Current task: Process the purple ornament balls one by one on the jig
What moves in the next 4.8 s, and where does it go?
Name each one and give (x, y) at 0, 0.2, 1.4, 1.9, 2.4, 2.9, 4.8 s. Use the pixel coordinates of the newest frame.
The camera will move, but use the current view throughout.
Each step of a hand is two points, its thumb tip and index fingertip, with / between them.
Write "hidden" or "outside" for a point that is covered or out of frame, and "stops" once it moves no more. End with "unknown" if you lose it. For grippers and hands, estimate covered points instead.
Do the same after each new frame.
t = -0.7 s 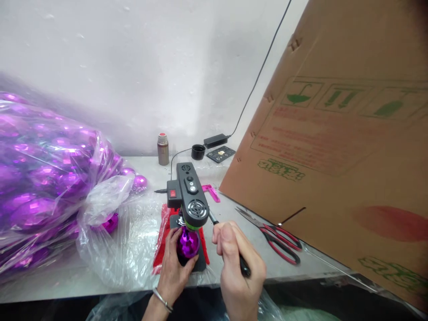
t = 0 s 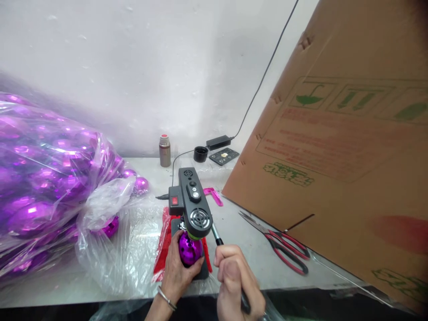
black-handled press lever: (235, 278) (234, 279) (234, 279) (233, 279) (233, 281) (225, 285) (233, 272)
right hand: (230, 259)/(217, 284) (230, 259)/(217, 285) (232, 260)/(217, 285) (232, 261)/(216, 285) (230, 261)/(216, 285) (229, 268)/(211, 288) (227, 248)/(218, 274)

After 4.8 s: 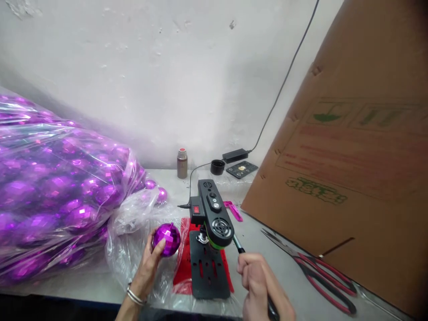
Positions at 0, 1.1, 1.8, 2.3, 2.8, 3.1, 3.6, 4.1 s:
black-handled press lever: (260, 285) (266, 280) (262, 292) (261, 292) (261, 294) (261, 294) (261, 297) (251, 298)
right hand: (253, 259)/(244, 287) (253, 254)/(244, 281) (256, 270)/(245, 297) (256, 276)/(242, 297) (255, 277)/(242, 297) (255, 277)/(241, 298) (255, 278)/(242, 300) (250, 289)/(233, 303)

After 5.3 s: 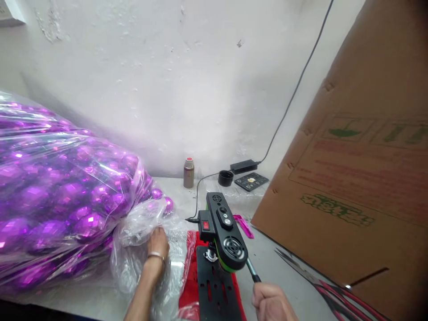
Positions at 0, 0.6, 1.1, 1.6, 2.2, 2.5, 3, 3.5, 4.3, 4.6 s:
purple faceted ornament ball: (167, 205) (170, 210) (175, 256) (199, 276) (214, 283) (218, 286) stops
black-handled press lever: hidden hidden outside (284, 319) (287, 317) (289, 319) outside outside outside outside
left hand: (178, 236)/(173, 229) (179, 208)/(175, 205) (165, 244)/(175, 242) (206, 273)/(190, 256) (220, 298)/(203, 259) (225, 302)/(208, 262) (231, 299)/(210, 263) stops

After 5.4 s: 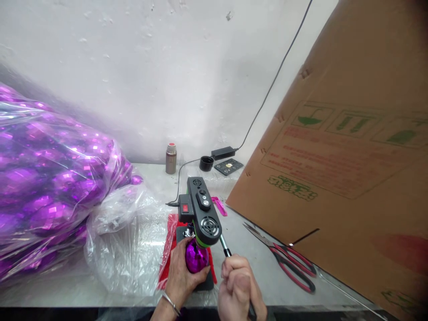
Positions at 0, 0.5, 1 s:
purple faceted ornament ball: (197, 256) (197, 256) outside
left hand: (202, 266)/(191, 240) (202, 265)/(191, 239) outside/(190, 302)
right hand: (239, 274)/(224, 295) (235, 266)/(225, 287) (234, 257)/(227, 282)

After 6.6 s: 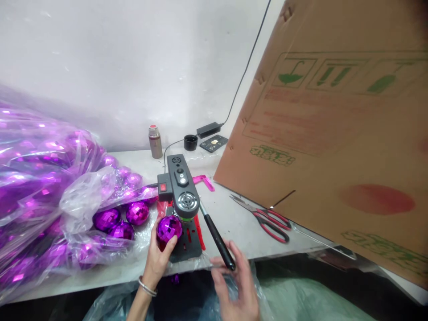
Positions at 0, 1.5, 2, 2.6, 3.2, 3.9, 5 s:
purple faceted ornament ball: (170, 230) (180, 234) (172, 227) (177, 231) (184, 230) stops
left hand: (172, 233)/(161, 216) (182, 243)/(170, 219) (174, 231)/(165, 215) (181, 237)/(170, 217) (188, 237)/(176, 215) stops
right hand: (217, 269)/(227, 244) (211, 233)/(202, 227) (210, 233)/(201, 226) (210, 235)/(199, 227) (211, 230)/(201, 224) stops

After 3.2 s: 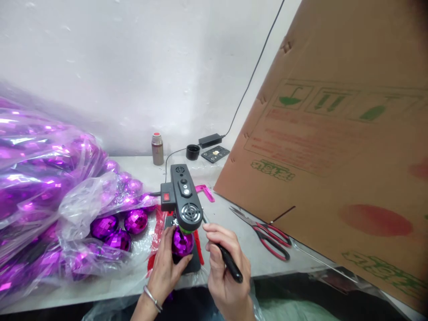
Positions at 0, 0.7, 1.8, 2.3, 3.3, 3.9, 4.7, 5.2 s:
black-handled press lever: (227, 258) (227, 256) (230, 258) (226, 264) (224, 267) (222, 265) (216, 274) (226, 262)
right hand: (214, 245)/(204, 238) (214, 244)/(204, 238) (214, 245)/(204, 239) (215, 252)/(206, 250) (216, 254)/(204, 269) (214, 254)/(202, 267) (214, 260)/(201, 275) (217, 244)/(208, 268)

